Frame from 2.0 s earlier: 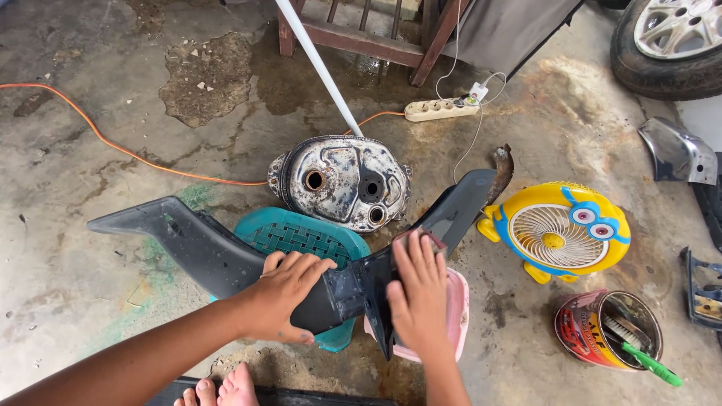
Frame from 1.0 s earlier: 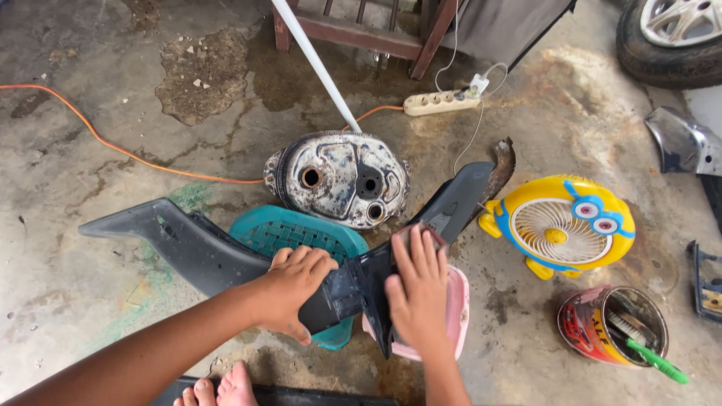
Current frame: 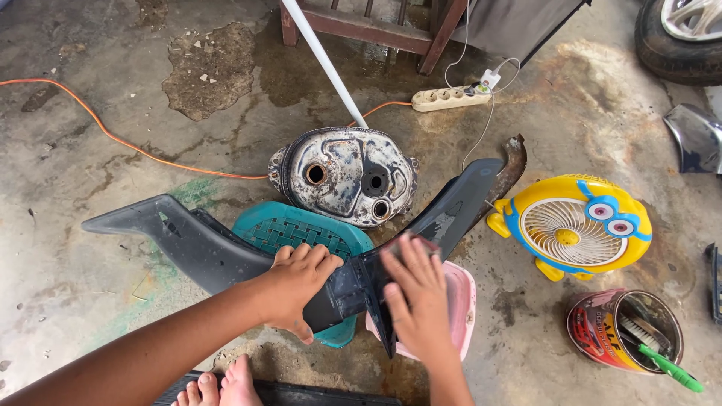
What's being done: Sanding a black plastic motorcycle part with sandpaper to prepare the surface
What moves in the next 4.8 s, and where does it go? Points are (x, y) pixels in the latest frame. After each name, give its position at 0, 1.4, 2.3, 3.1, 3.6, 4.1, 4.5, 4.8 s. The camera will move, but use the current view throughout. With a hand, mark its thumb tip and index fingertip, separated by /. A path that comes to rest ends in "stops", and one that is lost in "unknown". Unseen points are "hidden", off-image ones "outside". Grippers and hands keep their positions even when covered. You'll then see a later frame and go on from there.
reddish-brown sandpaper piece: (413, 248) (406, 252) (413, 251) (406, 251) (426, 246) (391, 258) stops
right hand: (388, 281)/(383, 249) (374, 289)/(380, 250) (375, 290)/(393, 246) (375, 293)/(379, 252) (393, 277)/(404, 239) (352, 308)/(363, 261) (363, 300)/(367, 258) (356, 307)/(366, 259)

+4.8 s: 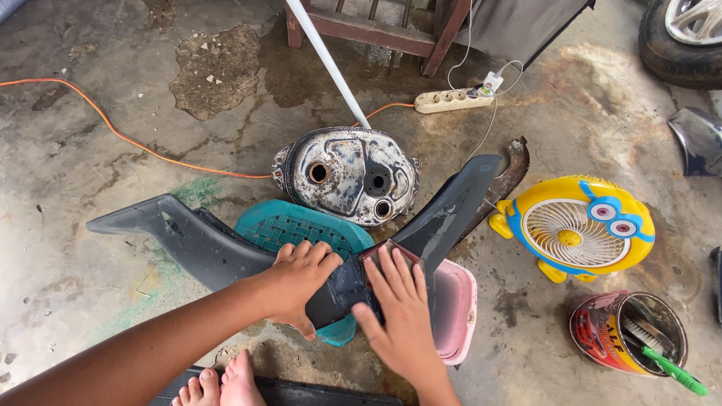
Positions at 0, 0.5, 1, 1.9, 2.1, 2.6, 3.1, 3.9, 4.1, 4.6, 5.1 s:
reddish-brown sandpaper piece: (390, 255) (422, 247) (390, 257) (419, 248) (398, 254) (408, 251) (404, 254) (418, 247) (391, 256) (416, 248) (390, 256)
right hand: (355, 304)/(366, 257) (390, 279)/(404, 241) (350, 308)/(363, 260) (381, 284)/(398, 243) (372, 292)/(374, 254) (373, 291)/(385, 248) (374, 291)/(381, 251) (384, 281)/(396, 244) (358, 299)/(366, 257) (385, 281)/(394, 246) (349, 305)/(364, 258)

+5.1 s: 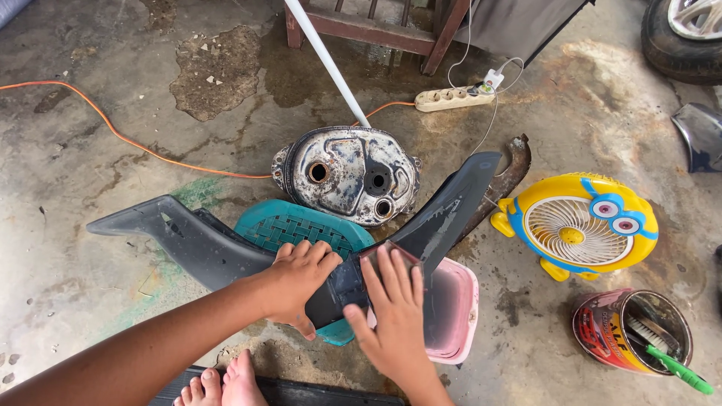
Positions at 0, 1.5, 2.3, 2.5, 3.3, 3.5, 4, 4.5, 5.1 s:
reddish-brown sandpaper piece: (389, 255) (389, 255) (410, 249) (394, 254) (389, 256) (419, 247) (389, 254) (413, 246) (389, 252)
right hand: (348, 304)/(363, 257) (356, 298)/(363, 257) (380, 284)/(388, 245) (355, 300)/(370, 252) (349, 304)/(362, 256) (381, 283)/(396, 243) (347, 309)/(361, 258) (381, 283)/(390, 241) (354, 303)/(364, 257)

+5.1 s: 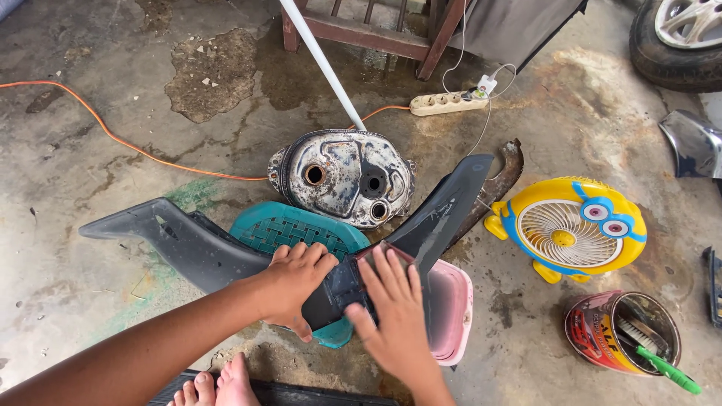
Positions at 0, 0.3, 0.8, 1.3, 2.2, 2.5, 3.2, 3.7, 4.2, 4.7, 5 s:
reddish-brown sandpaper piece: (385, 255) (386, 256) (405, 249) (408, 251) (385, 255) (388, 256) (386, 256) (411, 248) (395, 255) (408, 249) (388, 255)
right hand: (351, 304)/(360, 260) (349, 307)/(362, 257) (373, 287)/(384, 245) (365, 288)/(389, 245) (354, 300)/(361, 258) (350, 305)/(362, 258) (348, 308)/(360, 260) (377, 285)/(388, 246) (355, 299)/(372, 251) (372, 287)/(385, 245) (355, 298)/(362, 257)

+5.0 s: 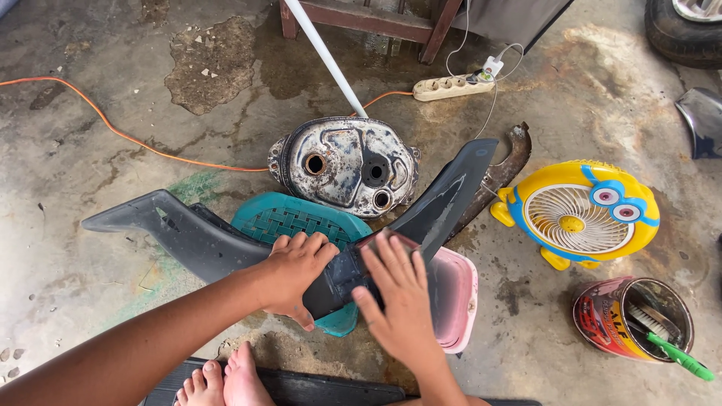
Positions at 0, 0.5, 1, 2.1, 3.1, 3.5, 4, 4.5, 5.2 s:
reddish-brown sandpaper piece: (389, 244) (419, 233) (386, 247) (387, 247) (414, 236) (409, 239) (389, 246) (416, 234) (394, 241)
right hand: (356, 287)/(362, 245) (384, 270)/(398, 230) (343, 299)/(359, 248) (347, 293)/(362, 246) (376, 273)/(392, 234) (366, 278)/(387, 233) (352, 290)/(363, 244) (381, 269)/(393, 231) (360, 281)/(371, 238)

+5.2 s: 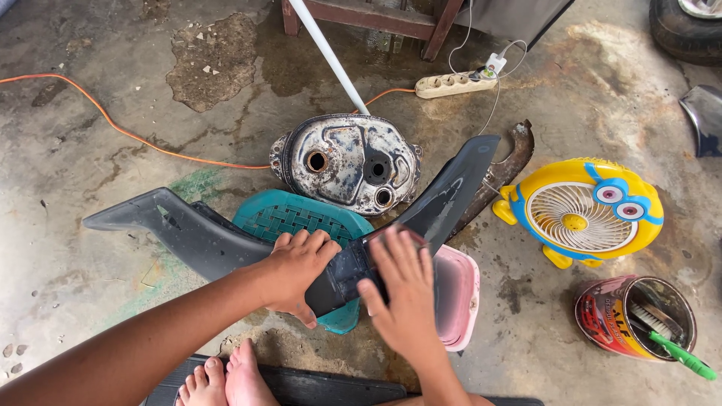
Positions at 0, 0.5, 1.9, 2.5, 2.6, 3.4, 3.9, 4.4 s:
reddish-brown sandpaper piece: (396, 239) (425, 230) (394, 240) (406, 236) (425, 229) (423, 231) (394, 242) (404, 236)
right hand: (362, 279)/(373, 236) (392, 262)/(406, 224) (352, 289)/(372, 237) (371, 274)/(382, 232) (390, 263)/(404, 224) (394, 261)/(403, 227) (350, 288)/(369, 241) (373, 273)/(382, 231)

